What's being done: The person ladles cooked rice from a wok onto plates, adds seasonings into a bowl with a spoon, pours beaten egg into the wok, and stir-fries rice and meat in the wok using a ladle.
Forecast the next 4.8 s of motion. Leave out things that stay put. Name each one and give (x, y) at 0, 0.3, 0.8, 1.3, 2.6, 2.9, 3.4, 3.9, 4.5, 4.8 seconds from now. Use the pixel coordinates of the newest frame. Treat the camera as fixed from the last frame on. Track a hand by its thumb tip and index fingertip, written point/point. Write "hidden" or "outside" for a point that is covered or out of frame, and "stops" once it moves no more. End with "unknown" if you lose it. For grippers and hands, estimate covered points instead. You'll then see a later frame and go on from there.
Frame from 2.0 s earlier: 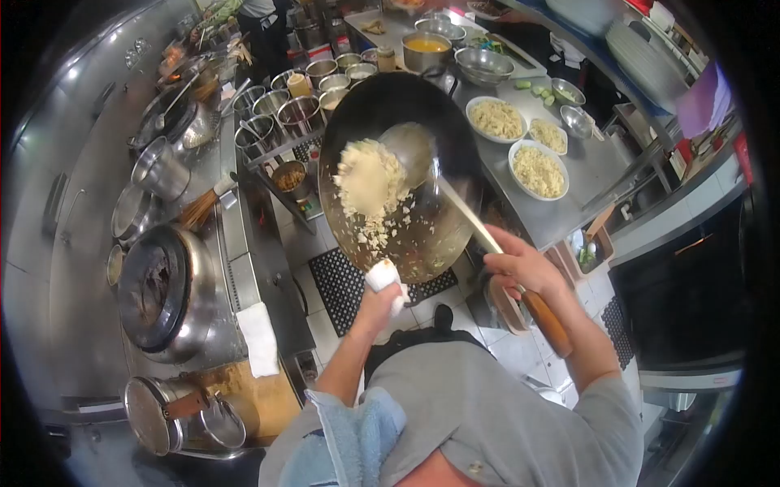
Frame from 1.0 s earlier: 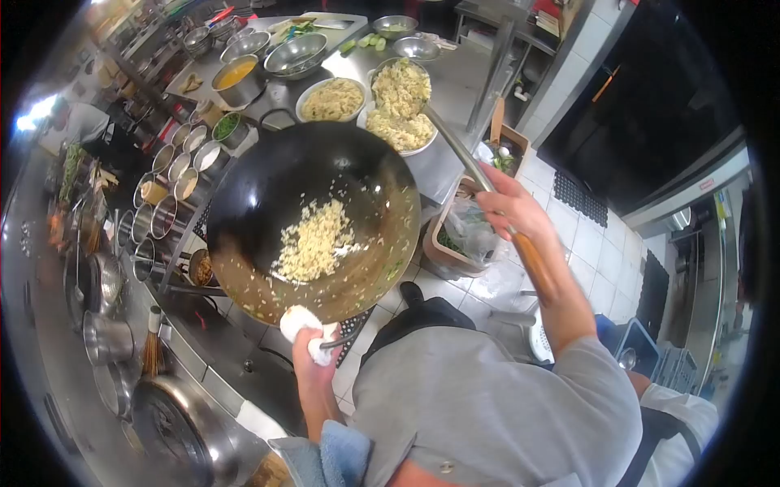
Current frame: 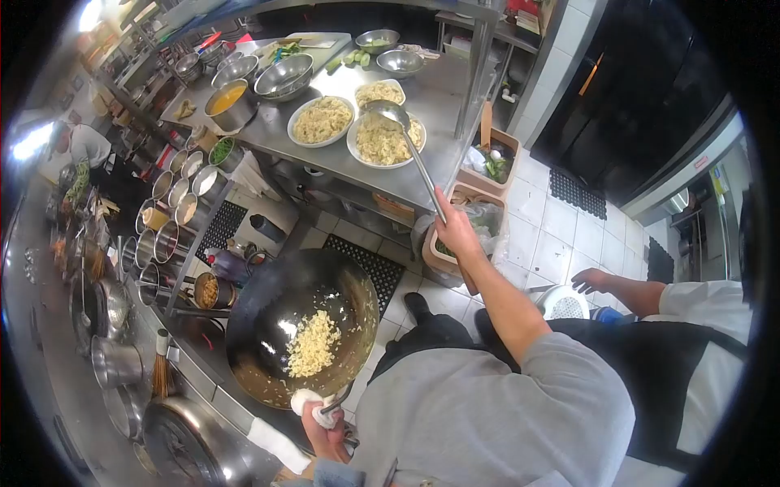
black wok: (302, 329) (304, 328) (300, 324) (297, 314) (266, 297) (258, 284) (259, 278) (323, 330) (293, 303) (276, 274)
metal ladle with wooden handle: (424, 177) (424, 181) (428, 167) (442, 161) (331, 264) (336, 244) (332, 305) (390, 264) (355, 144) (358, 130)
small white cloth: (312, 404) (312, 403) (311, 396) (305, 389) (302, 370) (319, 369) (315, 356) (335, 383) (312, 369) (302, 356)
left hand: (319, 402)/(320, 392) (320, 400)/(321, 390) (317, 394)/(317, 383) (313, 389)/(312, 377) (297, 368)/(302, 356) (321, 367)/(323, 353) (325, 353)/(316, 344) (339, 378)/(340, 374) (319, 366)/(319, 358) (309, 354)/(309, 345)
right hand: (441, 220)/(441, 185) (444, 226)/(441, 190) (447, 216)/(446, 182) (452, 204)/(455, 170) (397, 314)/(375, 271) (400, 303)/(383, 256) (372, 330)/(348, 302) (428, 279)/(412, 265) (372, 173)/(367, 145) (379, 163)/(373, 135)

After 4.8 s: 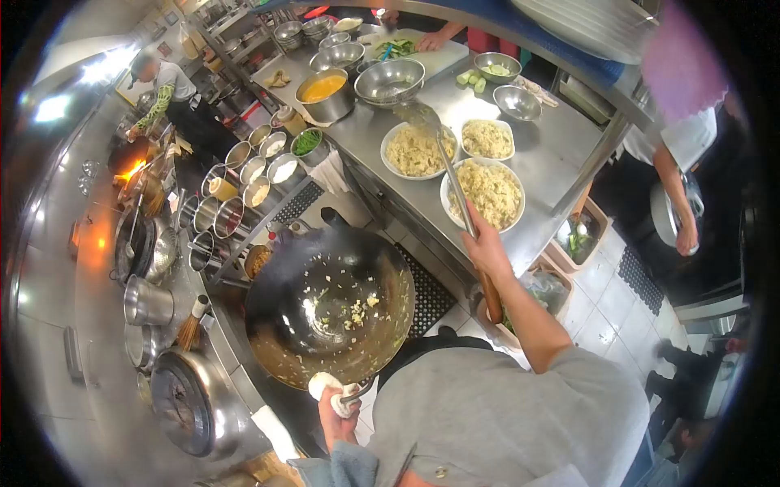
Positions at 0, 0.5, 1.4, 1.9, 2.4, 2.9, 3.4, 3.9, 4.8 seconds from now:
black wok: (329, 307) (303, 170) (300, 105) (313, 107) (307, 101) (302, 103) (299, 99) (305, 99) (317, 121)
metal ladle with wooden handle: (456, 189) (347, 167) (344, 146) (363, 118) (357, 85) (402, 108) (459, 142) (440, 132) (491, 123)
small white cloth: (329, 390) (306, 274) (290, 182) (300, 187) (299, 181) (300, 177) (303, 170) (302, 172) (271, 191)
left hand: (335, 390)/(339, 382) (313, 275)/(323, 268) (298, 185)/(307, 185) (306, 190)/(314, 190) (307, 183)/(316, 179) (310, 178)/(316, 175) (314, 169)/(317, 168) (312, 170)/(315, 169) (272, 189)/(278, 184)
right hand: (467, 234)/(471, 200) (383, 206)/(364, 175) (396, 168)/(378, 148) (403, 145)/(386, 123) (395, 114)/(382, 90) (448, 137)/(431, 117) (511, 179)/(494, 154) (484, 164)/(467, 143) (536, 172)/(523, 143)

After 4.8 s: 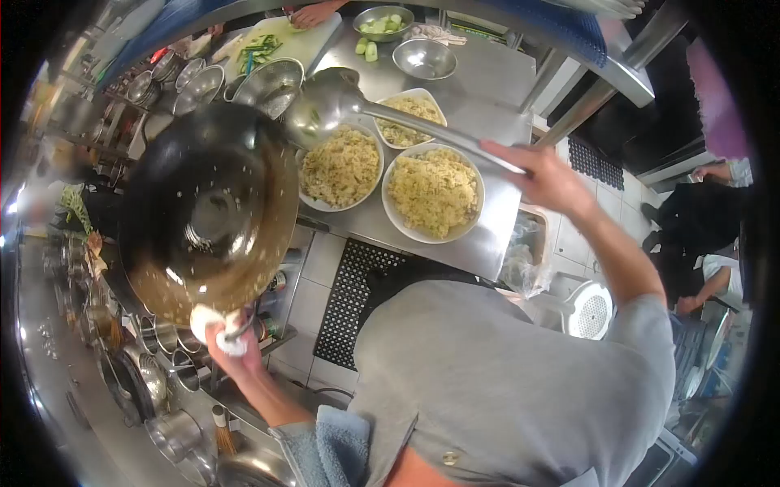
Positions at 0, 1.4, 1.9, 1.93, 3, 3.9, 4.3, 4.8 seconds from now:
black wok: (210, 213) outside outside stops
metal ladle with wooden handle: (427, 128) (281, 408) (333, 390) (343, 388) (547, 291) (534, 296) (542, 291) (547, 278)
small white cloth: (216, 326) outside (298, 478) (303, 471) hidden hidden hidden hidden
left hand: (216, 324)/(217, 313) outside (295, 479)/(299, 478) (300, 472)/(307, 475) (400, 221)/(399, 217) (467, 210)/(458, 204) (458, 208)/(458, 190) (439, 229)/(438, 212)
right hand: (504, 174)/(480, 145) (328, 433)/(310, 418) (398, 412)/(369, 392) (403, 410)/(374, 388) (542, 348)/(552, 305) (531, 348)/(536, 306) (540, 342)/(543, 300) (549, 326)/(549, 285)

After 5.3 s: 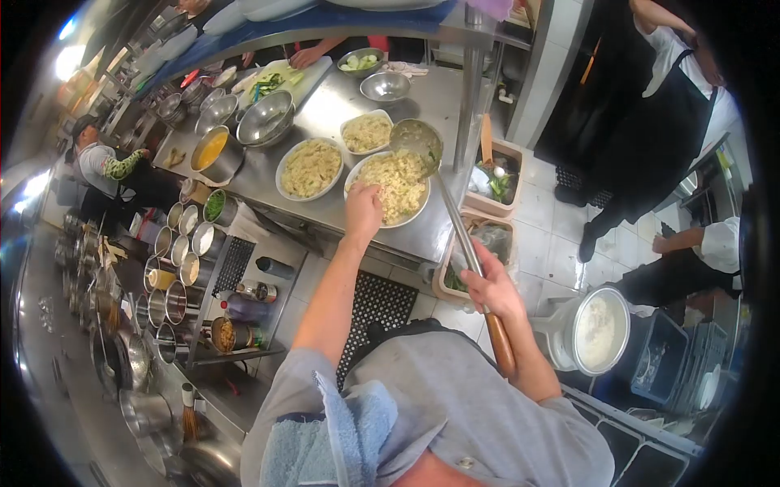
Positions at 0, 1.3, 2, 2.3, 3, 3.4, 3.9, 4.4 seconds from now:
metal ladle with wooden handle: (461, 231) (344, 190) (316, 195) (318, 187) (337, 177) (321, 179) (307, 197) (301, 206)
left hand: (376, 195)/(378, 186) (315, 282)/(314, 279) (303, 346)/(302, 347) (310, 302)/(309, 304) (310, 314)/(308, 316) (295, 234)/(308, 243) (292, 233)/(300, 234) (319, 201)/(329, 202)
right hand: (464, 277)/(469, 240) (366, 239)/(367, 204) (330, 244)/(338, 213) (339, 239)/(339, 205) (355, 229)/(358, 199) (339, 231)/(345, 205) (314, 258)/(323, 229) (305, 261)/(317, 238)

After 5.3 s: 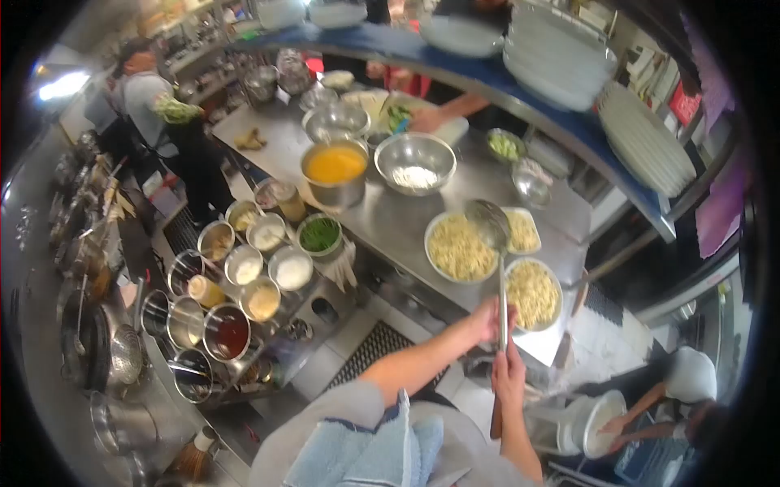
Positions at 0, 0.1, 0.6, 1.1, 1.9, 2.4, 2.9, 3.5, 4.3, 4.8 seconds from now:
metal ladle with wooden handle: (502, 304) (512, 303) (418, 321) outside outside stops
left hand: (506, 297)/(508, 305) (486, 299)/(493, 306) (309, 391)/(311, 393) outside outside (373, 378)/(358, 381) (436, 336)/(428, 332) (390, 283)/(390, 249) (416, 275)/(417, 250) (441, 261)/(438, 253)
right hand: (499, 354)/(506, 334) (510, 351)/(514, 332) (462, 348)/(440, 335) outside outside/(166, 485) (470, 356)/(471, 340) (494, 356)/(495, 346) (467, 348)/(469, 342) (533, 329)/(528, 328) (543, 317)/(537, 316)

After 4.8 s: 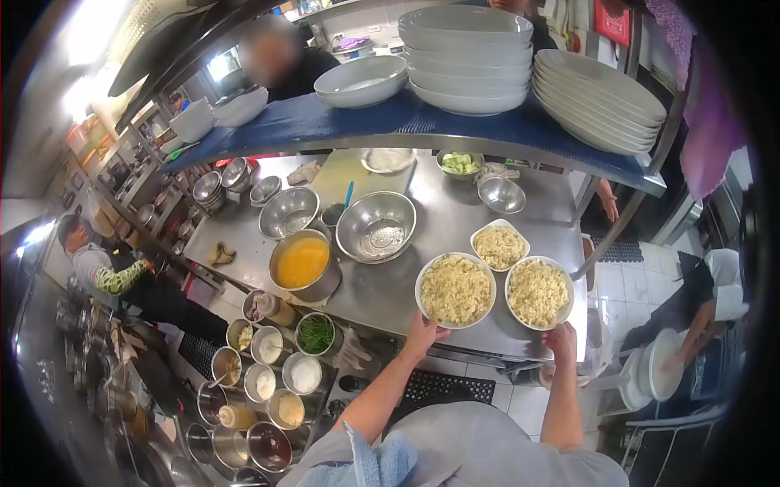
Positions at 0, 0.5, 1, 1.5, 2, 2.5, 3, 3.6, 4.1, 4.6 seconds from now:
small metal bowl of white rice and meat: (389, 158) (389, 158) (389, 158) (389, 158) (389, 158) (438, 203) (438, 206) (418, 230) (361, 303) (282, 406)
left hand: (438, 315)/(433, 307) (410, 411)/(406, 408) (376, 468)/(370, 462) (375, 435)/(373, 431) (418, 351)/(415, 344) (402, 334)/(401, 328) (435, 224)/(433, 227) (410, 248)/(407, 244) (359, 321)/(361, 319) (302, 422)/(301, 416)
right hand: (559, 321)/(553, 321) (452, 374)/(445, 370) (374, 377)/(369, 370) (392, 384)/(386, 376) (457, 219)/(452, 215) (461, 204)/(459, 204) (463, 200)/(461, 198) (459, 218)/(457, 209) (392, 284)/(383, 266) (294, 335)/(295, 323)

